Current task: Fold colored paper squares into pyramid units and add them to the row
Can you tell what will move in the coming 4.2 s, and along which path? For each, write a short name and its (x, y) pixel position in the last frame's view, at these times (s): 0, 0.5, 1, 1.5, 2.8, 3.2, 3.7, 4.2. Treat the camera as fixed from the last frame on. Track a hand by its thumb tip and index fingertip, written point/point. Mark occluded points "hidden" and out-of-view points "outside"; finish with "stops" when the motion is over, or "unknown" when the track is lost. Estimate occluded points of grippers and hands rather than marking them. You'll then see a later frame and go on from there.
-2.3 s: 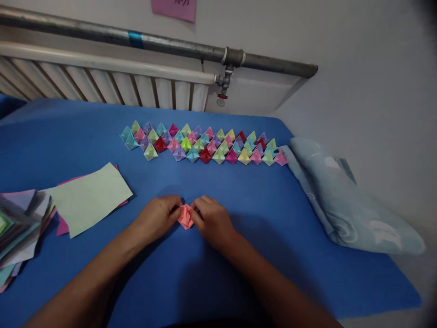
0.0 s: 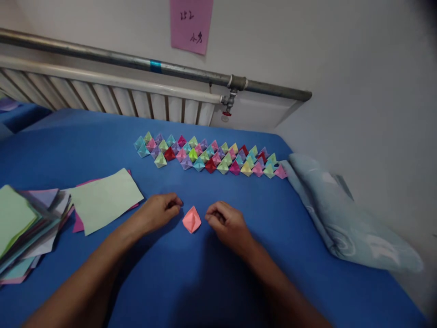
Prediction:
coral pink origami pyramid: (192, 220) (190, 213) (169, 163) (169, 160) (172, 160) (173, 157) (171, 168) (176, 202)
left hand: (179, 207)/(182, 208) (169, 194)/(171, 197) (195, 253)/(199, 257) (197, 253)/(203, 254) (195, 248)/(197, 249) (193, 248)/(197, 251) (172, 190)/(173, 194) (172, 195)/(176, 195)
right hand: (208, 216)/(206, 220) (197, 223)/(193, 229) (172, 169)/(171, 174) (172, 165)/(170, 170) (179, 178)/(175, 178) (171, 164)/(169, 166) (176, 177)/(173, 180) (186, 211)/(180, 214)

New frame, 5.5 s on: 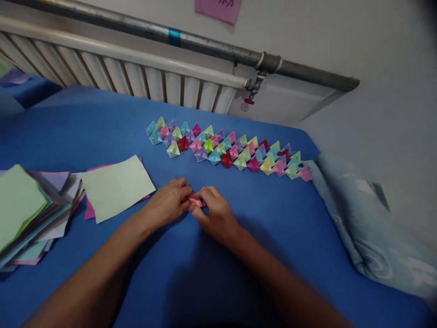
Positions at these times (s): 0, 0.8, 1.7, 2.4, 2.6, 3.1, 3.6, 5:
left hand: (189, 199)/(189, 203) (188, 199)/(192, 185) (186, 200)/(189, 186) (184, 194)/(186, 186) (186, 194)/(186, 186) (184, 189)/(182, 184) (180, 188)/(179, 190) (182, 195)/(187, 198)
right hand: (194, 202)/(192, 203) (187, 208)/(188, 200) (184, 209)/(187, 199) (190, 201)/(187, 198) (188, 200)/(185, 196) (193, 204)/(190, 200) (210, 207)/(203, 207) (201, 202)/(194, 199)

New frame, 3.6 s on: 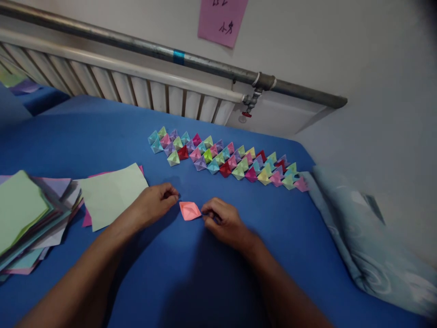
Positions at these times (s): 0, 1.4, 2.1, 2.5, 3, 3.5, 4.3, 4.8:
coral pink origami pyramid: (190, 210) (189, 203) (189, 203) (188, 203) (188, 203) (189, 202) (187, 201) (185, 164)
left hand: (179, 197)/(178, 198) (181, 203)/(185, 206) (182, 204)/(185, 207) (181, 205)/(185, 209) (181, 204)/(185, 210) (181, 207)/(186, 210) (172, 191)/(176, 193) (172, 191)/(175, 193)
right hand: (208, 216)/(201, 216) (200, 210)/(192, 207) (198, 213)/(190, 206) (197, 212)/(189, 207) (195, 211)/(190, 203) (199, 213)/(190, 208) (186, 213)/(185, 217) (188, 169)/(186, 174)

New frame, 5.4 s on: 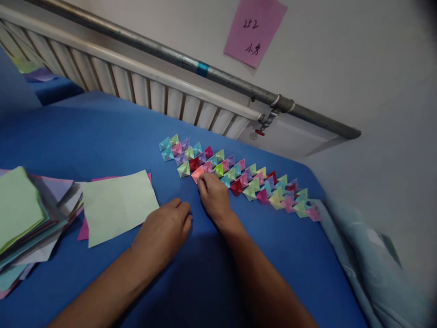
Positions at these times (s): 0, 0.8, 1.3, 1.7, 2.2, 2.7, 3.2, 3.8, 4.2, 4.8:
coral pink origami pyramid: (197, 174) (198, 174) (198, 174) (198, 174) (197, 173) (194, 179) (188, 196) (178, 188) (178, 184) (195, 187)
left hand: (188, 214)/(189, 216) (186, 219)/(184, 223) (188, 221)/(186, 223) (188, 224)/(186, 222) (189, 221)/(189, 221) (187, 215)/(187, 218) (180, 183)/(190, 198) (162, 172)/(183, 173) (161, 172)/(175, 170) (157, 170)/(169, 172)
right hand: (201, 178)/(197, 183) (202, 215)/(197, 218) (207, 207)/(202, 209) (208, 208)/(203, 210) (199, 186)/(195, 180) (201, 188)/(196, 190) (205, 200)/(200, 204) (180, 205)/(178, 205) (190, 197)/(184, 200) (200, 195)/(198, 194)

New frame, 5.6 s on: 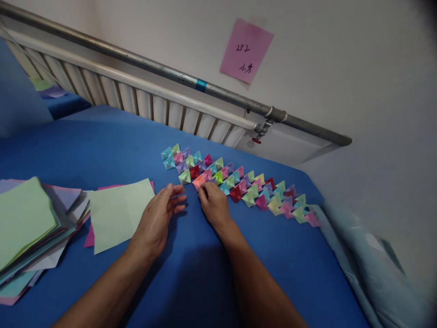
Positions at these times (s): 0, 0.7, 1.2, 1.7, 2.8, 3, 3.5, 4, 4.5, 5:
pale green paper square: (121, 213) (121, 213) (121, 213) (121, 213) (124, 205) (192, 267) outside outside outside (345, 287)
magenta paper square: (89, 238) (89, 238) (89, 238) (89, 238) (89, 238) (89, 238) (89, 238) (89, 238) (89, 238) (121, 211)
left hand: (173, 182)/(182, 188) (171, 180)/(178, 187) (179, 185)/(184, 192) (173, 222)/(176, 215) (142, 219)/(150, 208) (183, 288)/(199, 277) outside outside (167, 325)/(176, 308) (148, 241)/(144, 226)
right hand: (201, 187)/(198, 191) (199, 202)/(196, 203) (196, 199)/(193, 195) (204, 212)/(199, 213) (228, 280)/(218, 277) (246, 293)/(235, 283) outside outside outside outside/(330, 301)

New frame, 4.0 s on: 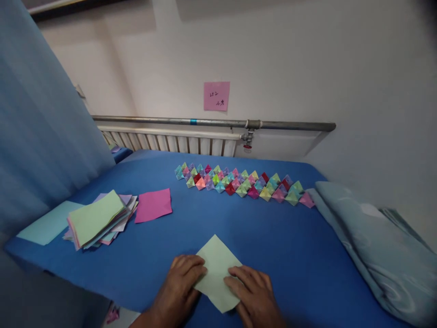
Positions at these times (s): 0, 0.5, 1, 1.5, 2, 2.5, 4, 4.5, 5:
pale green paper square: (218, 272) (216, 273) (319, 242) (315, 244) stops
magenta paper square: (154, 205) (154, 205) (149, 203) (210, 270) (191, 268) (194, 267) (200, 274) (202, 267) (212, 265)
left hand: (197, 278)/(208, 271) (179, 257)/(184, 251) (168, 220)/(166, 213) (180, 311)/(200, 307) (175, 293)/(175, 257) (182, 278)/(192, 264) (192, 297)/(202, 284) (199, 302)/(207, 288) (207, 296)/(214, 283)
right hand: (243, 297)/(223, 281) (247, 289)/(226, 274) (306, 271)/(304, 252) (241, 273)/(233, 250) (227, 293)/(220, 289) (227, 277)/(223, 253) (210, 287)/(207, 275) (220, 274)/(211, 254) (230, 277)/(222, 260)

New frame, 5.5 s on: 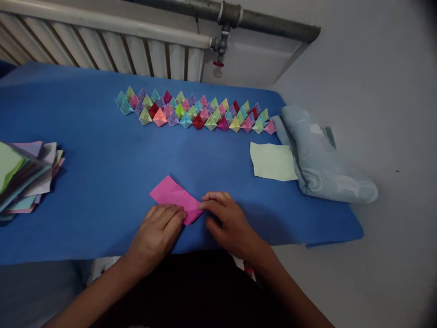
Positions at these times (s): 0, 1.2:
left hand: (179, 220)/(187, 214) (179, 208)/(171, 211)
right hand: (209, 212)/(197, 206) (203, 204)/(204, 209)

